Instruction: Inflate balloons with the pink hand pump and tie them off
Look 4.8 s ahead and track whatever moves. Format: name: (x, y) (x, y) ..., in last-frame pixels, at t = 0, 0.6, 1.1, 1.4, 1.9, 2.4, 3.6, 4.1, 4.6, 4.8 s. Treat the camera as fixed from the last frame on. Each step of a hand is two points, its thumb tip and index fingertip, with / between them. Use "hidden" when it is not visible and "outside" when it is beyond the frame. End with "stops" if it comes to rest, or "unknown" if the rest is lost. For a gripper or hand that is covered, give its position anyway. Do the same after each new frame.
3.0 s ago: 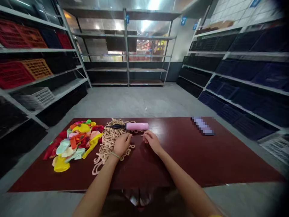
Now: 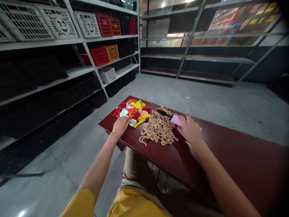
pink hand pump with black nozzle: (177, 121) (185, 126) (188, 129) (185, 131) (184, 130) (179, 129) (182, 142) (178, 143) (182, 150) (177, 138)
pale mint-white balloon: (132, 122) (159, 113) (163, 109) (160, 108) (163, 108) (158, 110) (153, 107) (159, 111) (144, 106) (151, 106)
left hand: (130, 121)/(130, 122) (157, 110)/(155, 113) (159, 110)/(160, 109) (158, 109)/(159, 107) (164, 109)/(160, 111) (163, 107)/(167, 108) (160, 110)/(163, 116) (163, 116)/(165, 122) (150, 108)/(153, 114) (158, 113)/(162, 119)
right hand: (180, 125)/(180, 117) (188, 131)/(189, 122) (191, 135)/(193, 126) (189, 137)/(190, 126) (187, 136)/(188, 125) (183, 137)/(185, 125) (189, 153)/(191, 141) (182, 155)/(186, 144) (190, 161)/(192, 149) (184, 148)/(187, 138)

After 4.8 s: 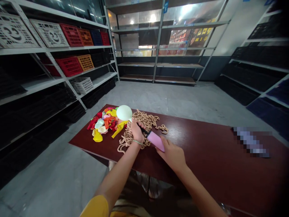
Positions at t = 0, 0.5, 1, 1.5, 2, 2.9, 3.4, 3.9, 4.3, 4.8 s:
pink hand pump with black nozzle: (153, 139) (160, 144) (160, 141) (156, 131) (156, 128) (156, 130) (158, 130) (153, 130) (153, 130) (155, 131)
pale mint-white balloon: (124, 113) (126, 114) (128, 115) (125, 106) (128, 103) (132, 101) (137, 96) (119, 102) (123, 97) (128, 102)
right hand: (160, 147)/(162, 137) (166, 153)/(167, 142) (167, 149)/(168, 138) (159, 137)/(160, 129) (161, 136)/(162, 127) (160, 138)/(161, 129) (160, 138)/(161, 130) stops

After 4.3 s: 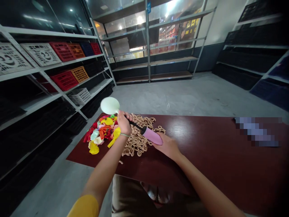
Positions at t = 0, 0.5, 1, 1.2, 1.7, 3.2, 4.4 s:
pink hand pump with black nozzle: (149, 134) (151, 134) (150, 135) (148, 136) (152, 142) (151, 148) (149, 146)
pale mint-white balloon: (110, 105) (117, 109) (118, 117) (119, 119) (118, 118) (119, 117) (118, 116)
left hand: (120, 108)/(125, 114) (128, 113)/(133, 119) (125, 118)/(129, 123) (128, 121)/(131, 126) stops
right hand: (155, 143)/(155, 134) (156, 142)/(156, 134) (156, 141)/(157, 134) (156, 143)/(156, 134) (160, 153)/(155, 139) (158, 162)/(153, 147) (156, 160)/(151, 144)

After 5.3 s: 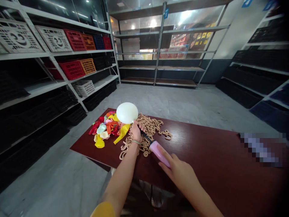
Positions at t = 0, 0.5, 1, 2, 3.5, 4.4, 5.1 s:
pink hand pump with black nozzle: (156, 149) (158, 151) (156, 149) (151, 145) (159, 152) (148, 142) (152, 146)
right hand: (163, 162)/(159, 146) (164, 164)/(159, 149) (163, 163)/(157, 147) (157, 157)/(153, 142) (165, 166)/(160, 149) (153, 156)/(150, 140) (157, 160)/(154, 143)

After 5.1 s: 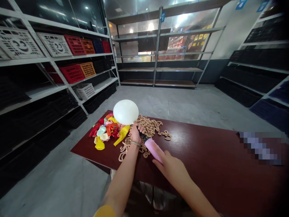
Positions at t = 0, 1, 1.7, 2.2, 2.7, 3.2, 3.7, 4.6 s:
pink hand pump with black nozzle: (151, 146) (154, 147) (148, 141) (156, 147) (161, 153) (157, 150) (150, 143) (176, 142)
pale mint-white balloon: (126, 112) (125, 111) (125, 111) (125, 111) (125, 111) (125, 111) (125, 111) (120, 111)
right hand: (157, 160)/(153, 143) (160, 161)/(155, 143) (152, 154)/(149, 137) (162, 159)/(158, 143) (169, 166)/(163, 148) (163, 164)/(159, 147) (155, 156)/(152, 139) (186, 153)/(184, 140)

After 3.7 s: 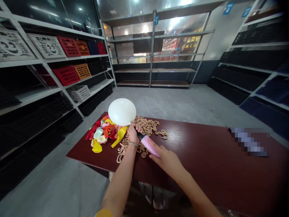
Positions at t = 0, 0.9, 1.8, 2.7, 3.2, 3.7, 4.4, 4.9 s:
pink hand pump with black nozzle: (148, 143) (173, 140) (164, 139) (159, 138) stops
pale mint-white balloon: (122, 112) (117, 111) (125, 107) (141, 110) (150, 113) (160, 110) (158, 105) (159, 114)
left hand: (132, 120)/(135, 126) (127, 120)/(131, 125) (136, 120)/(137, 126) (146, 128)/(144, 135) (149, 133)/(146, 140) (146, 126)/(144, 135) (146, 128)/(145, 131) (143, 126)/(143, 130)
right hand: (153, 155)/(150, 138) (182, 150)/(180, 137) (171, 146)/(170, 137) (166, 135)/(162, 125) (146, 129)/(138, 125) (154, 126)/(144, 122) (153, 128)/(140, 124) (151, 148)/(144, 145)

